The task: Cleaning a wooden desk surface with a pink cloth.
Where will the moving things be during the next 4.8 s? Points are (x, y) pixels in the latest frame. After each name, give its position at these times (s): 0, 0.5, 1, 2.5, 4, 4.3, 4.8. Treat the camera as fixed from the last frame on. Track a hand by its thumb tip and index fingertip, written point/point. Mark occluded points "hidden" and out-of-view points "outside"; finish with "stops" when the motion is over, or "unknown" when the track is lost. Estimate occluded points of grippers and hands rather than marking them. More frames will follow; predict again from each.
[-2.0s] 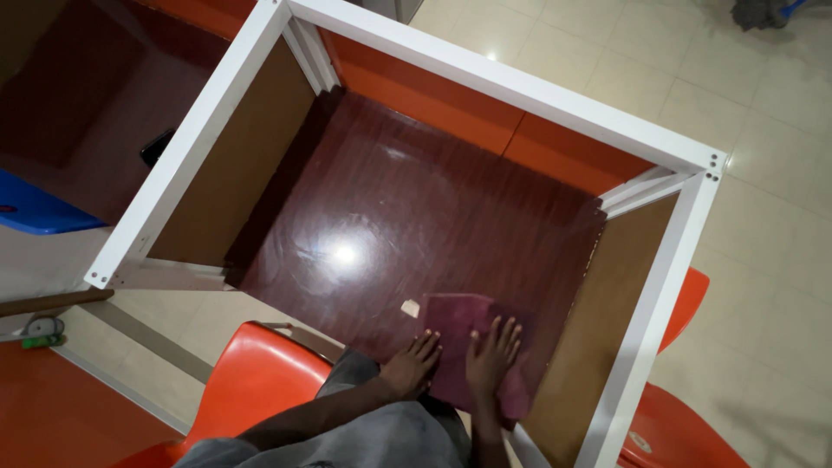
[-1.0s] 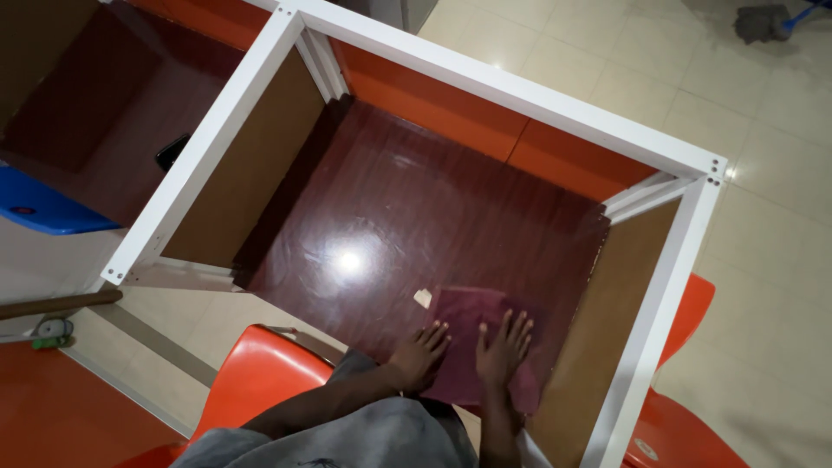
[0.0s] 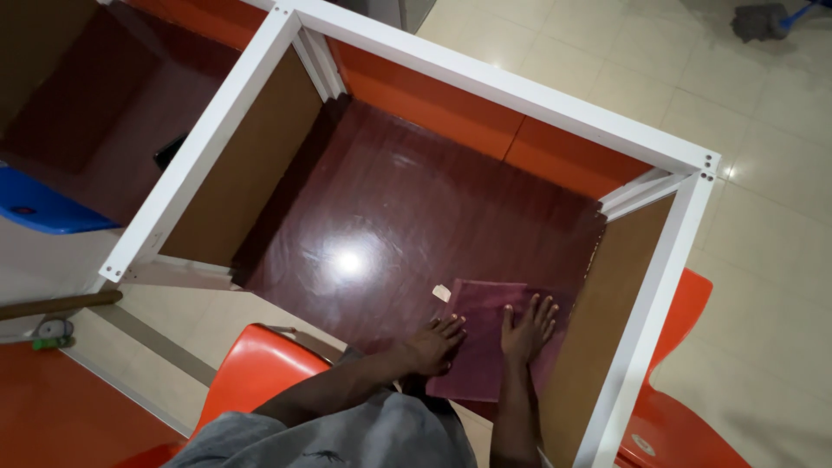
pink cloth: (494, 342) (485, 359) (508, 330) (486, 344) (457, 354) (450, 349) (449, 315)
left hand: (447, 368)/(464, 332) (438, 382)/(453, 345) (464, 351)/(483, 318) (455, 354)/(471, 319) (437, 372)/(433, 319) (433, 368)/(428, 317) (435, 328)/(422, 279)
right hand: (508, 305)/(539, 294) (493, 341)/(522, 328) (526, 299)/(562, 291) (479, 313)/(520, 308) (451, 344)/(484, 326) (444, 336)/(475, 319) (451, 291)/(476, 279)

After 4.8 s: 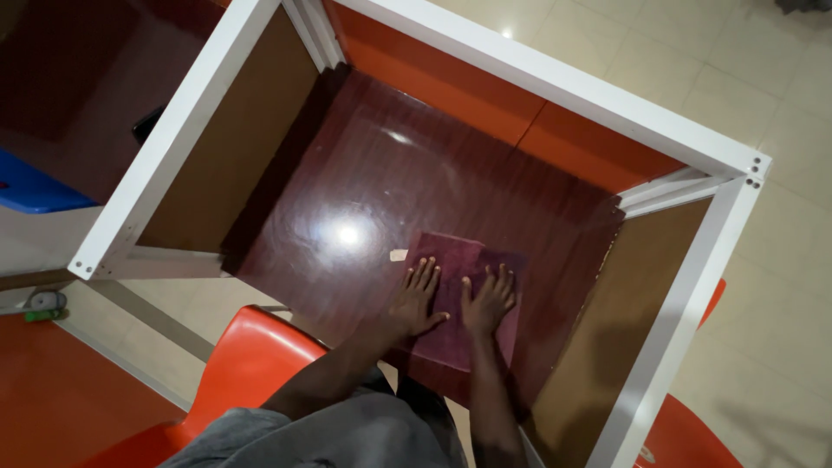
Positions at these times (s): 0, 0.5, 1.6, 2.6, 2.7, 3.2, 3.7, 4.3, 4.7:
pink cloth: (463, 303) (425, 323) (386, 250) (386, 250) (385, 251) (385, 255) (393, 260) (393, 263) (394, 246)
left hand: (448, 316)/(436, 266) (403, 334)/(397, 299) (382, 240)/(370, 201) (362, 308)/(344, 275) (361, 311)/(346, 276) (354, 321)/(354, 310) (360, 329)/(363, 317) (361, 342)/(364, 335) (345, 267)/(341, 268)
right hand: (465, 278)/(491, 266) (414, 319)/(441, 294) (372, 244)/(388, 208) (419, 302)/(435, 276) (424, 299)/(439, 276) (442, 298)/(445, 287) (464, 296)/(473, 281) (463, 299)/(471, 281) (471, 276)/(481, 263)

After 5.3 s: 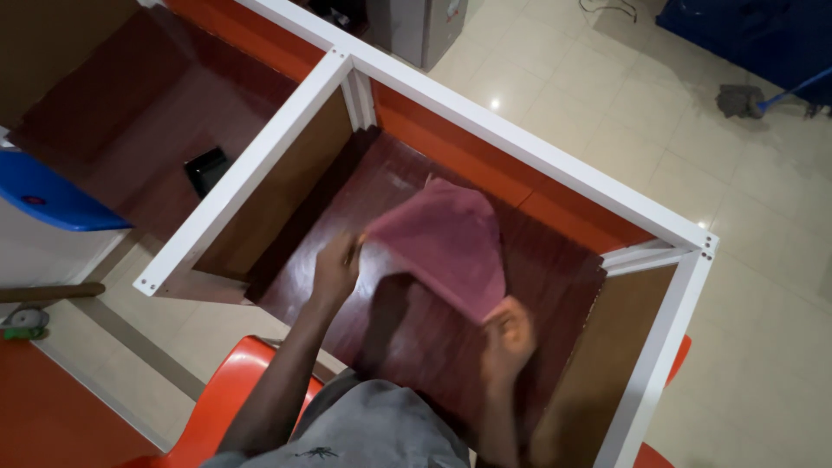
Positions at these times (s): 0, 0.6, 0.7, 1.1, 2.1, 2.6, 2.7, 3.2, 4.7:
pink cloth: (445, 243) (411, 313) (410, 312) (411, 303) (408, 323) (418, 301) (420, 288) (415, 317) (405, 335)
left hand: (361, 242)/(361, 234) (376, 324)/(371, 307) (399, 323)/(395, 290) (414, 323)/(395, 259) (411, 350)/(387, 293) (414, 315)/(403, 255) (418, 303)/(405, 244) (414, 339)/(391, 283) (405, 358)/(381, 301)
right hand: (491, 314)/(503, 303) (440, 328)/(452, 314) (437, 310)/(456, 294) (418, 293)/(450, 271) (414, 319)/(442, 294) (417, 291)/(448, 267) (421, 277)/(453, 251) (420, 312)/(446, 287) (412, 331)/(436, 304)

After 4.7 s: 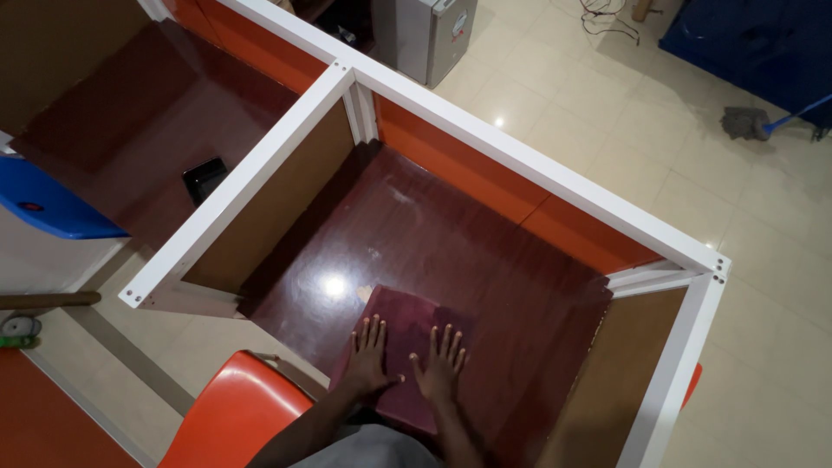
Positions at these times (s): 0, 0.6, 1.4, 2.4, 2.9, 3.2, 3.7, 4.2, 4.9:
pink cloth: (404, 356) (408, 322) (406, 308) (408, 300) (409, 296) (410, 293) (410, 289) (392, 353) (394, 347)
left hand: (403, 380)/(381, 320) (404, 346)/(384, 280) (407, 331)/(380, 269) (408, 319)/(382, 258) (410, 316)/(382, 257) (409, 312)/(382, 252) (410, 308)/(383, 249) (384, 387)/(369, 323) (366, 320)/(369, 290)
right hand: (412, 352)/(436, 325) (406, 313)/(439, 286) (407, 302)/(435, 270) (405, 288)/(436, 258) (406, 285)/(436, 255) (406, 284)/(435, 253) (409, 283)/(437, 253) (392, 368)/(416, 330) (426, 337)/(440, 315)

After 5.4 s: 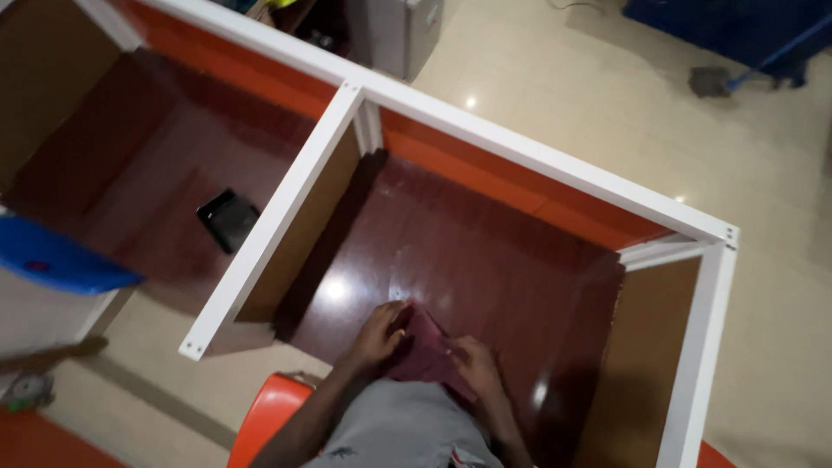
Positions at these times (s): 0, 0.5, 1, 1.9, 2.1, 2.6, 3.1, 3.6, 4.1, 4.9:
pink cloth: (424, 348) (416, 371) (398, 384) (411, 331) (400, 313) (402, 310) (403, 272) (419, 225) (421, 222) (416, 215)
left hand: (402, 331)/(405, 301) (391, 361)/(400, 348) (327, 378)/(330, 366) (374, 271)/(352, 254) (422, 313)/(409, 282) (398, 323)/(389, 293) (394, 264)/(384, 229) (409, 214)/(392, 181) (416, 205)/(398, 174) (396, 204)/(394, 180)
right hand: (453, 352)/(452, 341) (430, 360)/(426, 352) (453, 397)/(454, 385) (478, 299)/(484, 286) (450, 315)/(469, 301) (403, 319)/(425, 297) (404, 270)/(431, 252) (417, 226)/(442, 201) (420, 215)/(445, 193) (399, 208)/(407, 178)

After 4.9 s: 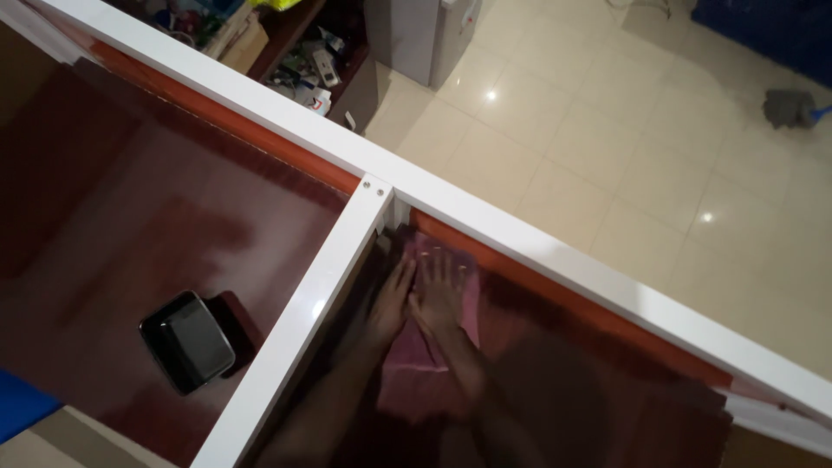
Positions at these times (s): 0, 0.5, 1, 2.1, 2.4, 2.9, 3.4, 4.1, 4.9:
pink cloth: (433, 309) (423, 319) (423, 315) (424, 311) (424, 312) (423, 315) (416, 318) (402, 382) (409, 325)
left hand: (408, 291)/(409, 260) (395, 309)/(380, 282) (400, 309)/(391, 278) (403, 306)/(391, 276) (403, 305)/(390, 275) (400, 311)/(393, 276) (399, 318)/(392, 286) (381, 370)/(367, 335) (391, 323)/(374, 289)
right hand: (411, 295)/(425, 253) (393, 281)/(403, 256) (395, 275)/(405, 255) (397, 271)/(404, 239) (398, 269)/(405, 241) (400, 267)/(406, 252) (392, 276)/(401, 249) (375, 326)/(392, 291) (384, 284)/(390, 263)

